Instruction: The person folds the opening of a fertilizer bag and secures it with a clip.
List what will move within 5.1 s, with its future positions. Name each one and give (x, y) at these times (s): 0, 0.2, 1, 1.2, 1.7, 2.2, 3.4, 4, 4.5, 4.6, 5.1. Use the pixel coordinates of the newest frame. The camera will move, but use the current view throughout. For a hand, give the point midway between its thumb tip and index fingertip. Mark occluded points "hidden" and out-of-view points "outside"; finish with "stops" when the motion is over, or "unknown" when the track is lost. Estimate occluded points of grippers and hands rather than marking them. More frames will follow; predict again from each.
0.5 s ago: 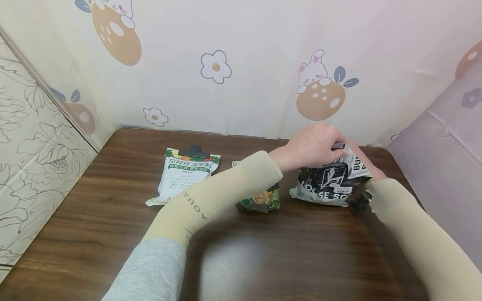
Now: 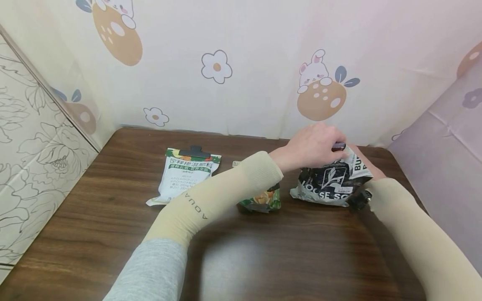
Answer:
black and white fertilizer bag: (331, 177) (332, 177) (331, 177) (331, 177) (330, 177) (331, 177) (330, 176) (329, 176) (327, 174) (327, 173) (325, 170)
black bulldog clip: hidden hidden hidden (362, 155) (364, 155) (368, 154) (356, 159) (356, 159) (352, 153) stops
left hand: (351, 155) (351, 155) (350, 156) (350, 156) (349, 156) (350, 156) (351, 151) (349, 150) (333, 145) (327, 146) (317, 159)
right hand: (355, 150) (345, 151) unknown

